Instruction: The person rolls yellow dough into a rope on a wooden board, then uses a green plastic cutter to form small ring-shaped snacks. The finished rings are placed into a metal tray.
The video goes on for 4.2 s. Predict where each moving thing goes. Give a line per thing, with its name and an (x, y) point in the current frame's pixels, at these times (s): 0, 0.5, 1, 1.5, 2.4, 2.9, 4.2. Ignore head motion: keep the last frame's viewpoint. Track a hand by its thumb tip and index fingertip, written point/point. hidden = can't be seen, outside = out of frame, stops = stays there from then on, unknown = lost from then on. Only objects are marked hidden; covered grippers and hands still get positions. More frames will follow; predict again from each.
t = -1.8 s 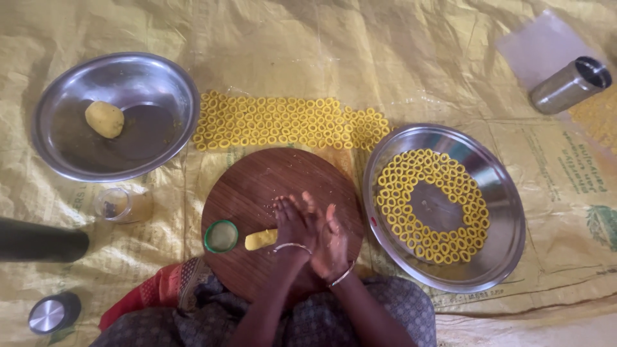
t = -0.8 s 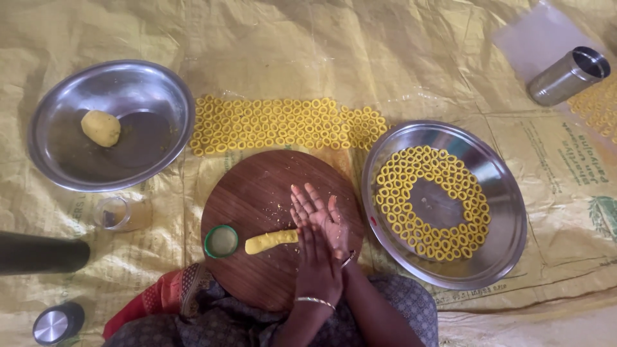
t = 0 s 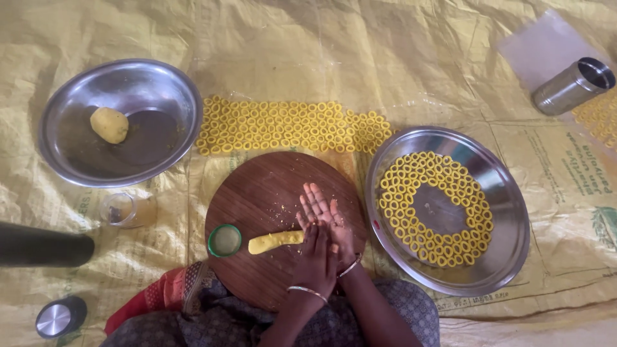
left hand: (331, 245)/(320, 221) (302, 221)/(295, 227) (284, 225)/(291, 229) (295, 219)/(296, 219) (294, 227)/(298, 233) (290, 230)/(293, 221) (300, 236)/(299, 229)
right hand: (336, 200)/(312, 186) (320, 200)/(318, 205) (317, 209)/(325, 208) (330, 205)/(328, 208) (327, 215)/(333, 222) (311, 227)/(315, 226) (312, 220)/(304, 214)

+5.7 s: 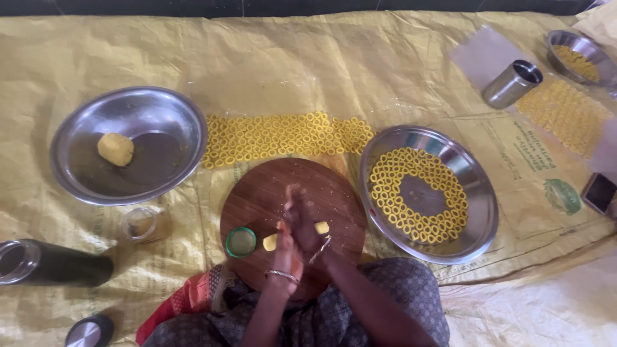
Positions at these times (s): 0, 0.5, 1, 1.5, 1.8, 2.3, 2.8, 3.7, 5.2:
left hand: (278, 225)/(294, 222) (282, 226)/(293, 228) (280, 232)/(282, 236) (284, 227)/(287, 234) (286, 224)/(283, 223) (287, 235)/(293, 226) (287, 242)/(290, 229) (289, 242)/(291, 229) (281, 229)/(279, 220)
right hand: (293, 210)/(295, 190) (291, 219)/(292, 200) (311, 201)/(311, 207) (319, 202)/(326, 222) (315, 212)/(310, 220) (315, 243)/(297, 235) (314, 243)/(292, 236) (324, 244)/(310, 235) (319, 253)/(297, 237)

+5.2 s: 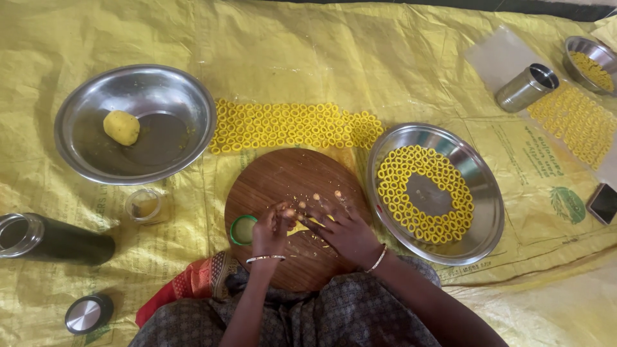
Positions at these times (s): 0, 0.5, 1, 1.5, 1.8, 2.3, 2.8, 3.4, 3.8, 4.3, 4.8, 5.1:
left hand: (291, 213)/(289, 204) (299, 227)/(294, 216) (295, 222)/(295, 211) (299, 224)/(295, 211) (293, 213)/(293, 202) (295, 215)/(302, 207) (305, 226)/(302, 211) (302, 223)/(303, 209) (298, 215)/(303, 210) (301, 217)/(304, 207) (304, 222)/(301, 209) (298, 212)/(304, 210)
right hand: (326, 238)/(305, 222) (331, 239)/(305, 228) (329, 240)/(307, 228) (330, 245)/(305, 230) (331, 243)/(309, 229) (320, 250)/(300, 235) (330, 246)/(309, 235) stops

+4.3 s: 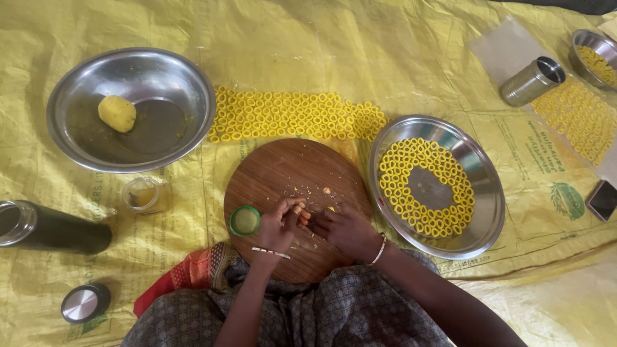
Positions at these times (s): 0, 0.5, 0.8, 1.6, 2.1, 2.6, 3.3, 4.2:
left hand: (300, 210)/(304, 200) (302, 214)/(300, 202) (297, 204)/(303, 202) (282, 209)/(281, 214) (288, 203)/(295, 206) (298, 208)/(299, 200) (292, 208)/(292, 201) (284, 204)/(298, 199)
right hand: (332, 237)/(308, 224) (330, 238)/(308, 224) (330, 238)/(308, 224) (334, 208)/(329, 211) (341, 190)/(324, 185) (339, 189)/(330, 197) (329, 198)/(333, 198) (296, 204)/(300, 185)

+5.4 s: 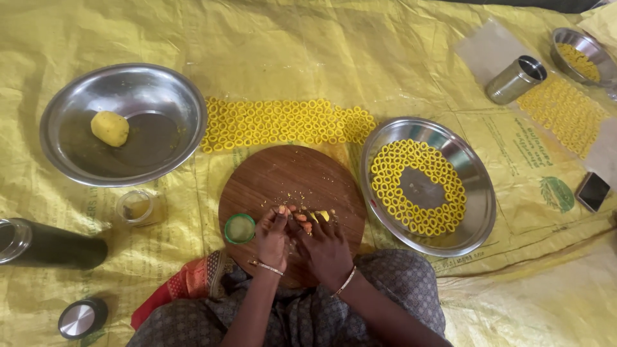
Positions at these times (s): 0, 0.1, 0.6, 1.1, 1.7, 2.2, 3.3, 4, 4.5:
left hand: (282, 208)/(291, 211) (279, 207)/(290, 212) (296, 222)/(292, 206) (290, 224)/(291, 206) (290, 224)/(290, 205) (261, 217)/(265, 225) (294, 230)/(288, 218) (292, 220)/(293, 212) (275, 211)/(283, 212)
right hand: (299, 246)/(295, 224) (301, 245)/(295, 224) (321, 228)/(300, 210) (318, 226)/(297, 209) (318, 228)/(301, 212) (306, 246)/(292, 215) (325, 252)/(301, 235) (319, 248)/(297, 226) (300, 254)/(291, 228)

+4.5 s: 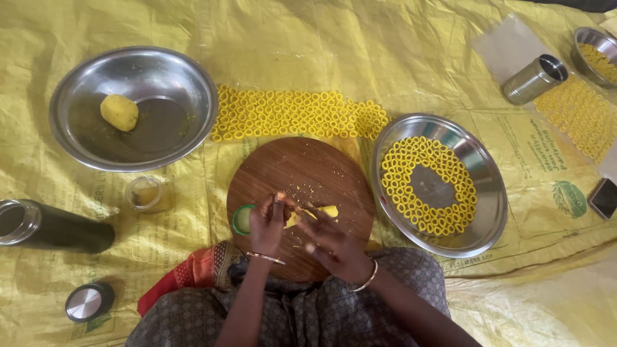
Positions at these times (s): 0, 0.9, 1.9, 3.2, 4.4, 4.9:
left hand: (282, 200)/(290, 201) (296, 196)/(297, 195) (281, 196)/(294, 187) (287, 207)/(291, 215) (334, 224)/(331, 211) (333, 221)/(335, 212)
right hand: (307, 244)/(299, 218) (363, 192)/(330, 179) (306, 229)/(297, 209) (333, 198)/(327, 198) (343, 200)/(338, 195) (349, 193)/(346, 189)

